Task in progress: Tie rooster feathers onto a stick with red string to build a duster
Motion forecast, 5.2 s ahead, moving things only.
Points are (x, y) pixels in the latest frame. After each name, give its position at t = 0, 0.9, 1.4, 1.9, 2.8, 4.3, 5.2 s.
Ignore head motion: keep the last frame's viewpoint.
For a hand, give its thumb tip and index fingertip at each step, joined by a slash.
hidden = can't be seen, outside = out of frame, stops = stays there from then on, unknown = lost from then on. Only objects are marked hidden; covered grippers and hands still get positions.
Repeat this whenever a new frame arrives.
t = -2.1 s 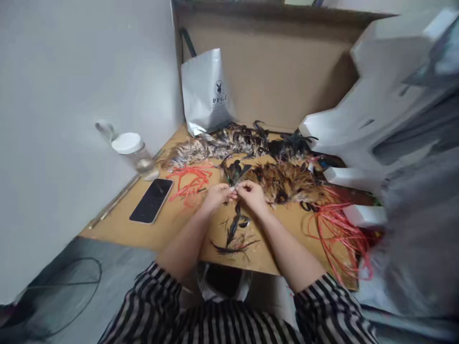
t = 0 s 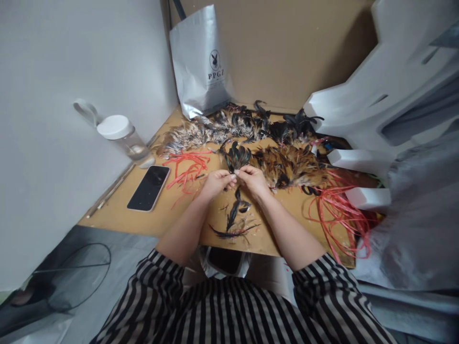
bunch of dark rooster feathers: (235, 159) (225, 155) (232, 158) (234, 158) (215, 151) (224, 152) (212, 146)
left hand: (237, 176)/(235, 181) (230, 170)/(229, 173) (233, 173)/(234, 175) (236, 174)/(235, 176) (221, 164)/(221, 167) (229, 167)/(229, 171) (220, 162)/(220, 165)
right hand: (236, 170)/(238, 174) (242, 168)/(244, 171) (241, 167)/(243, 170) (236, 170)/(242, 176) (243, 173)/(243, 174) (234, 170)/(233, 172) (256, 174)/(254, 172)

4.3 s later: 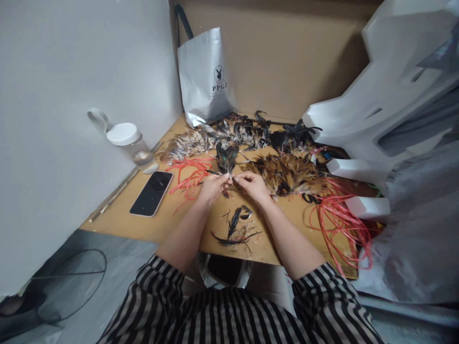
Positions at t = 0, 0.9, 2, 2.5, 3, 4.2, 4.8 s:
bunch of dark rooster feathers: (227, 160) (216, 154) (231, 162) (232, 165) (236, 165) (242, 170) (243, 171)
left hand: (231, 174)/(232, 178) (223, 169)/(223, 172) (235, 178)/(233, 183) (236, 179)/(236, 181) (239, 181)/(238, 186) (241, 190)/(241, 193) (241, 191)/(239, 195)
right hand: (237, 177)/(235, 179) (258, 181)/(255, 179) (234, 181)/(236, 184) (237, 176)/(237, 176) unknown

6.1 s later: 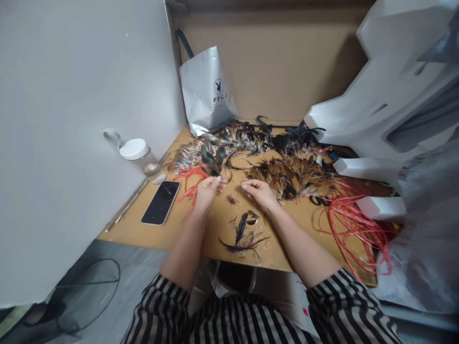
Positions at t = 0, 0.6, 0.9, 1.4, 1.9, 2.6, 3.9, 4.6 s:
bunch of dark rooster feathers: (214, 161) (204, 170) (213, 174) (224, 179) (210, 172) (220, 176) (206, 171) (227, 172)
left hand: (222, 179)/(225, 181) (212, 184)/(215, 184) (219, 190)/(220, 191) (226, 197)/(227, 198) (218, 188)/(220, 187) (223, 191)/(224, 194) (213, 184)/(214, 186) (230, 186)/(231, 188)
right hand: (242, 186)/(242, 186) (227, 187)/(221, 183) (235, 187)/(230, 190) (234, 190)/(231, 193) (221, 184)/(223, 188) (223, 184)/(227, 188) unknown

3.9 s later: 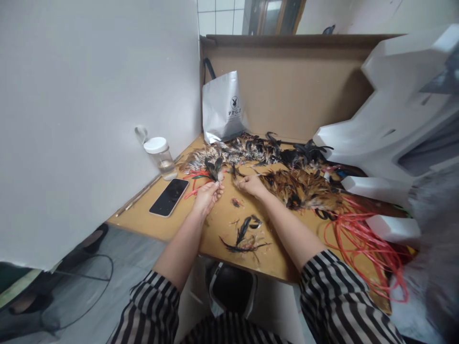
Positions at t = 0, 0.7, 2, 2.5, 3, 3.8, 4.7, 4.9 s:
bunch of dark rooster feathers: (215, 170) (234, 173) (233, 174) (233, 173) (227, 168) (219, 169) (236, 174) (235, 172)
left hand: (221, 183)/(221, 185) (236, 187)/(237, 189) (238, 188)/(237, 191) (237, 188)/(235, 190) (231, 185)/(231, 186) (226, 183)/(227, 182) (237, 189)/(237, 192) (237, 188)/(237, 193)

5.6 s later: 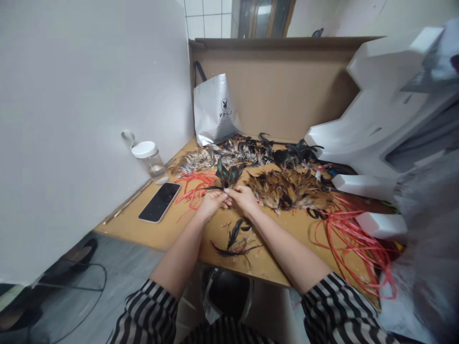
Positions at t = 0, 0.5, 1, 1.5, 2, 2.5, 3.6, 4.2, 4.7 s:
bunch of dark rooster feathers: (228, 177) (222, 176) (215, 173) (217, 173) (216, 173) (219, 174) (216, 177) (229, 180) (229, 178)
long dark feather: hidden hidden (255, 169) (242, 179) (244, 184) (249, 184) (245, 175) (244, 173) hidden
left hand: (231, 194)/(230, 198) (228, 192)/(228, 195) (223, 188)/(224, 190) (224, 190)/(224, 191) (223, 190)/(223, 191) (225, 192)/(226, 194) (224, 190)/(225, 191) (231, 195)/(232, 200) (231, 195)/(234, 199)
right hand: (226, 189)/(232, 197) (236, 181)/(235, 183) (259, 172)/(258, 172) (251, 180)/(251, 180) (253, 185)/(253, 185) (260, 185)/(258, 183) (233, 185)/(236, 190) (232, 189)/(236, 193) (230, 190)/(234, 197)

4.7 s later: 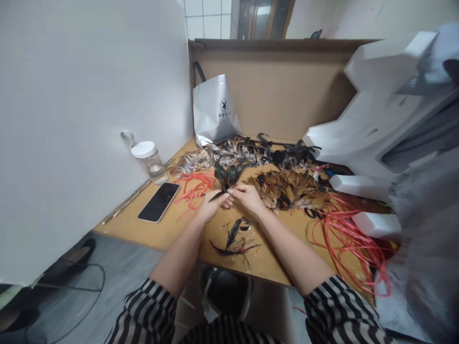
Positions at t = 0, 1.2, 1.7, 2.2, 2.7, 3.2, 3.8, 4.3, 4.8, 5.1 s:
bunch of dark rooster feathers: (228, 178) (235, 178) (238, 178) (239, 179) (232, 184) (231, 181) (222, 178) (226, 180) stops

